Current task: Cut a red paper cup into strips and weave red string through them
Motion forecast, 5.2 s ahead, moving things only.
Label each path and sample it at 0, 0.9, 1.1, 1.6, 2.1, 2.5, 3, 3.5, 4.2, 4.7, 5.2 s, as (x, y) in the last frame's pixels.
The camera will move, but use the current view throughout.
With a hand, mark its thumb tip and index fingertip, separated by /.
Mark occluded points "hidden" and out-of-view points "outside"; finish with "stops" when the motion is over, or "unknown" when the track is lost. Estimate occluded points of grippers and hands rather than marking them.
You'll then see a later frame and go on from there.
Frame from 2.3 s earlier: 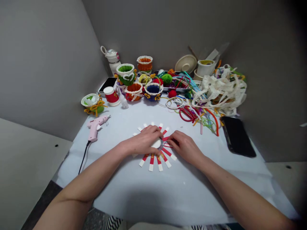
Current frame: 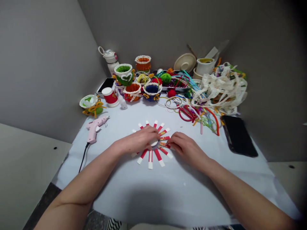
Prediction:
red-handled scissors: (187, 113) (187, 113) (187, 113) (187, 113) (187, 113) (187, 113) (187, 113) (187, 112) (232, 98) (199, 166) (182, 159)
gray-blue yarn: (160, 144) (162, 150) (162, 147) (161, 144) (161, 149) (166, 144) hidden hidden hidden (167, 139) (166, 140)
left hand: (151, 146)/(160, 144) (155, 152)/(161, 149) (155, 153)/(161, 149) (158, 153)/(160, 142) (155, 150)/(158, 145) (166, 151)/(166, 144) (167, 144)/(166, 146) (165, 142)/(167, 144) (164, 142)/(166, 144) (164, 139)/(166, 140) (164, 139)/(164, 142)
right hand: (170, 143)/(167, 146) (176, 159)/(177, 167) (172, 147)/(173, 151) (170, 140)/(170, 144) (170, 149)/(168, 151) (172, 144)/(171, 144) (183, 118)/(181, 120) (184, 111)/(187, 108) (219, 101)/(228, 98) (189, 171)/(201, 162) (173, 162)/(187, 158)

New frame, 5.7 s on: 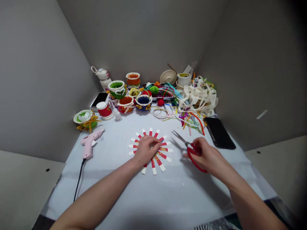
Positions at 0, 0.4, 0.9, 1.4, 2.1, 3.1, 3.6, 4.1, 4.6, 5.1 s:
red-handled scissors: (191, 149) (186, 139) (189, 140) stops
right hand: (184, 152)/(192, 147) (187, 141)/(188, 137) (163, 145)/(164, 146) (163, 144)/(165, 147) (163, 145)/(163, 148) (164, 147)/(164, 150) (162, 145)/(162, 148) (162, 146)/(163, 148) (162, 145)/(163, 148) (162, 144)/(161, 144)

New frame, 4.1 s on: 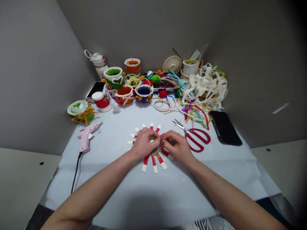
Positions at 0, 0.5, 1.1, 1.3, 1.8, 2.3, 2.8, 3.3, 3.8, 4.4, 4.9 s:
gray-blue yarn: (161, 144) (162, 141) (161, 140) (165, 138) hidden hidden hidden hidden hidden hidden hidden
left hand: (157, 140)/(159, 141) (158, 141)/(159, 143) (159, 139)/(160, 140) (163, 141)/(162, 142) (162, 141)/(164, 143) (162, 140)/(163, 141) (159, 140)/(160, 143) (162, 140)/(160, 143) (161, 140)/(160, 143) (161, 141)/(161, 142) (164, 141)/(163, 141)
right hand: (164, 140)/(164, 143) (164, 139)/(165, 143) (164, 139)/(163, 139) (167, 135)/(166, 137) (186, 136)/(186, 138) (224, 199)/(218, 191) (160, 137)/(160, 141) (165, 133)/(168, 135) (169, 129)/(174, 137) (170, 131)/(171, 137) (169, 131)/(173, 139)

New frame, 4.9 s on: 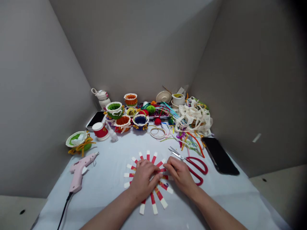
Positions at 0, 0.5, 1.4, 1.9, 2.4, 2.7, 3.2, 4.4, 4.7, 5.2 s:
left hand: (161, 174)/(160, 174) (161, 174)/(162, 165) (166, 190)/(170, 195) (176, 206)/(179, 207) (173, 183)/(177, 187) (169, 175)/(170, 180) (161, 169)/(164, 172) (161, 170)/(164, 175) stops
right hand: (165, 162)/(170, 171) (165, 165)/(169, 174) (162, 184)/(175, 191) (178, 154)/(181, 167) (167, 162)/(174, 172) (167, 164)/(169, 171) (171, 160)/(172, 166) (159, 115)/(162, 112) (156, 112)/(157, 112) (155, 95)/(159, 96)

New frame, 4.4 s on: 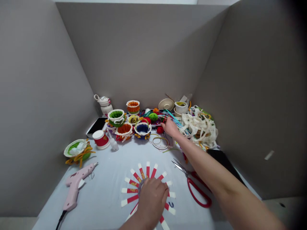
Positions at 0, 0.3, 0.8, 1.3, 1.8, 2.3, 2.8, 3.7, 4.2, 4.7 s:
red string: (164, 121) (162, 121) (164, 117) (167, 125) (173, 134) (182, 128) (201, 115) (194, 131) (183, 133) (168, 153)
left hand: (164, 186)/(166, 191) (164, 186)/(167, 191) (165, 188)/(165, 192) (166, 188)/(167, 192) (166, 161)/(167, 154) (173, 133)/(172, 136) (163, 118)/(160, 115) (178, 110)/(178, 111) (170, 134)/(163, 137) (147, 161)/(145, 161)
right hand: (161, 123)/(164, 120) (159, 120)/(159, 120) (158, 103)/(161, 105) (165, 118)/(168, 121) (174, 132)/(175, 137) (190, 124)/(191, 131) (232, 116)/(224, 122) (201, 128)/(192, 132) (201, 124)/(190, 128) (193, 134)/(186, 136)

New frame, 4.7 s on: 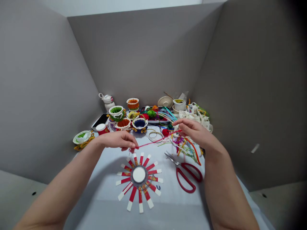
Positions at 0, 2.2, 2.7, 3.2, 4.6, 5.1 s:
red string: (155, 142) (242, 161) (244, 163) hidden (166, 160) (157, 177)
left hand: (137, 147)/(137, 149) (149, 117)/(152, 115) (164, 128)/(164, 125) (161, 129)/(161, 126) (162, 170)/(161, 173) (160, 190)/(161, 197)

